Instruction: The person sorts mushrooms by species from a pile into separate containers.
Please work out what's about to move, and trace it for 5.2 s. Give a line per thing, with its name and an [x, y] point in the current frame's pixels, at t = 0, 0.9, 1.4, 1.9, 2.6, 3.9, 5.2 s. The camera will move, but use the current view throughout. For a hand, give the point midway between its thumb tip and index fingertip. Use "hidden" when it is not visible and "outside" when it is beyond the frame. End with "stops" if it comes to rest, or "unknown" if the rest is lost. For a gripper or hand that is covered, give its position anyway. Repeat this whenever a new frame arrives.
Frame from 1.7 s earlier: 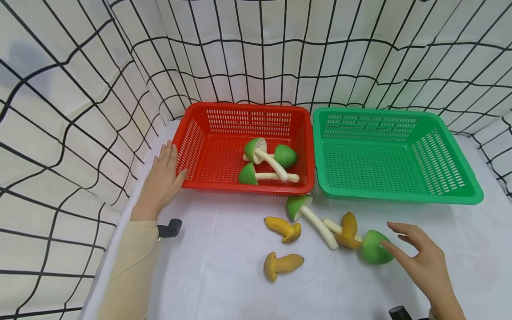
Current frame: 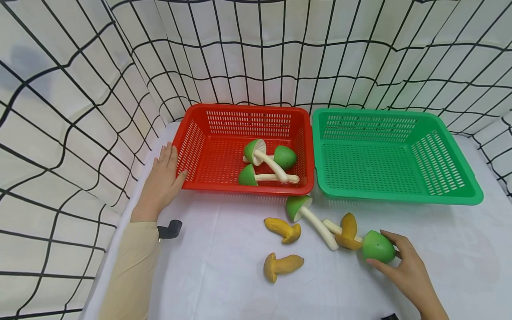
green-capped mushroom with white stem: [369, 244] [373, 242] [376, 241] [382, 238] [386, 233] [383, 229] [344, 195]
right hand: [362, 244] [366, 243] [370, 242] [377, 241] [384, 239] [382, 234] [341, 200]

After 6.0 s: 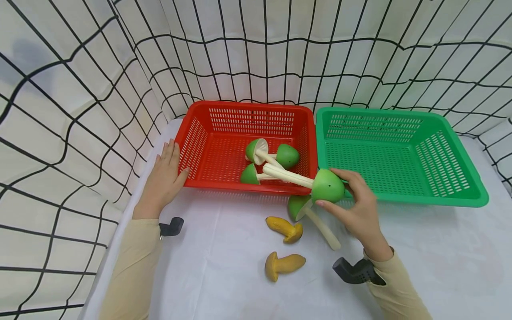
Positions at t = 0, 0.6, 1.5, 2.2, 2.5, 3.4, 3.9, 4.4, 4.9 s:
green-capped mushroom with white stem: [316, 184] [301, 176] [287, 165] [278, 161] [278, 167] stops
right hand: [314, 188] [298, 177] [283, 166] [276, 161] [275, 162] [302, 188] [315, 209] [321, 223] [323, 232]

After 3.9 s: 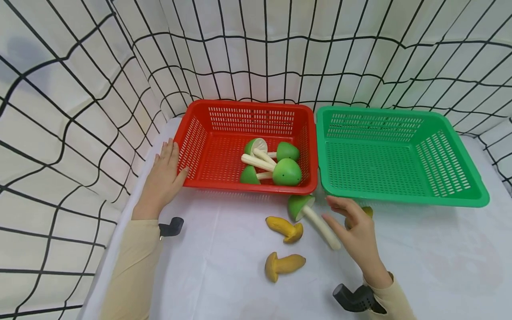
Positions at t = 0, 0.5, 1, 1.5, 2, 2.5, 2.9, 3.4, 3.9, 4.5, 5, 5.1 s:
green-capped mushroom with white stem: [310, 215] [310, 215] [310, 215] [311, 216] [311, 216] [310, 216] [310, 216] [310, 217] [310, 218] [307, 220] [301, 219] [299, 219]
right hand: [315, 209] [322, 223] [323, 232] [319, 237] [317, 237] [318, 236] [319, 235] [322, 235] [322, 235] [322, 237] [319, 236] [317, 236]

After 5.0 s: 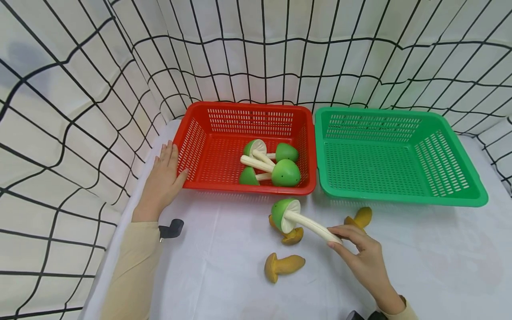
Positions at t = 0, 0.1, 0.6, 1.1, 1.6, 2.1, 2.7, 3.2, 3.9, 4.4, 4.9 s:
green-capped mushroom with white stem: [300, 220] [298, 219] [289, 217] [276, 210] [267, 200] [260, 188] [253, 181] [250, 170] [246, 163] [245, 170] [240, 171]
right hand: [318, 237] [316, 236] [309, 232] [298, 225] [290, 213] [282, 203] [277, 196] [271, 184] [262, 174] [257, 176] [261, 176]

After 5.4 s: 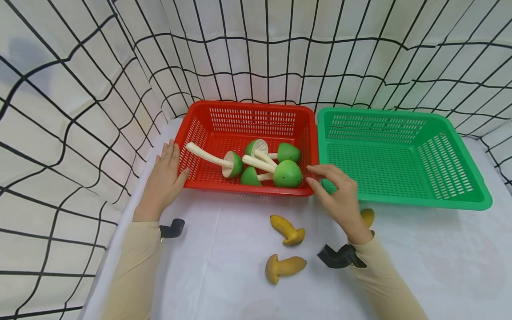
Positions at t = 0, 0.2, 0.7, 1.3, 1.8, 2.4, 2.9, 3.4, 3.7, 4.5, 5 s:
right hand: [298, 174] [321, 175] [386, 179] [452, 184] [450, 169] [440, 165] stops

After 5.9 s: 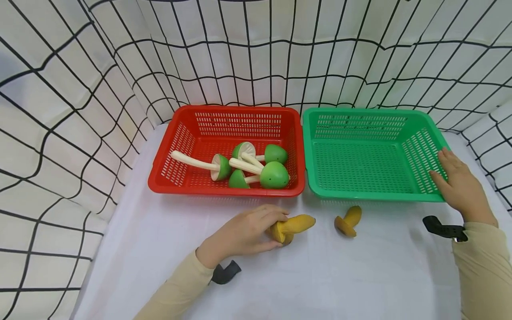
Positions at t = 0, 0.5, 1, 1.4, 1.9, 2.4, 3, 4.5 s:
small yellow-brown mushroom: [292, 227] [298, 207] [308, 187] [317, 178] [326, 174] [328, 173] [333, 177] [333, 177]
left hand: [274, 232] [282, 213] [293, 194] [302, 186] [313, 180] [318, 178] [318, 176] [289, 218]

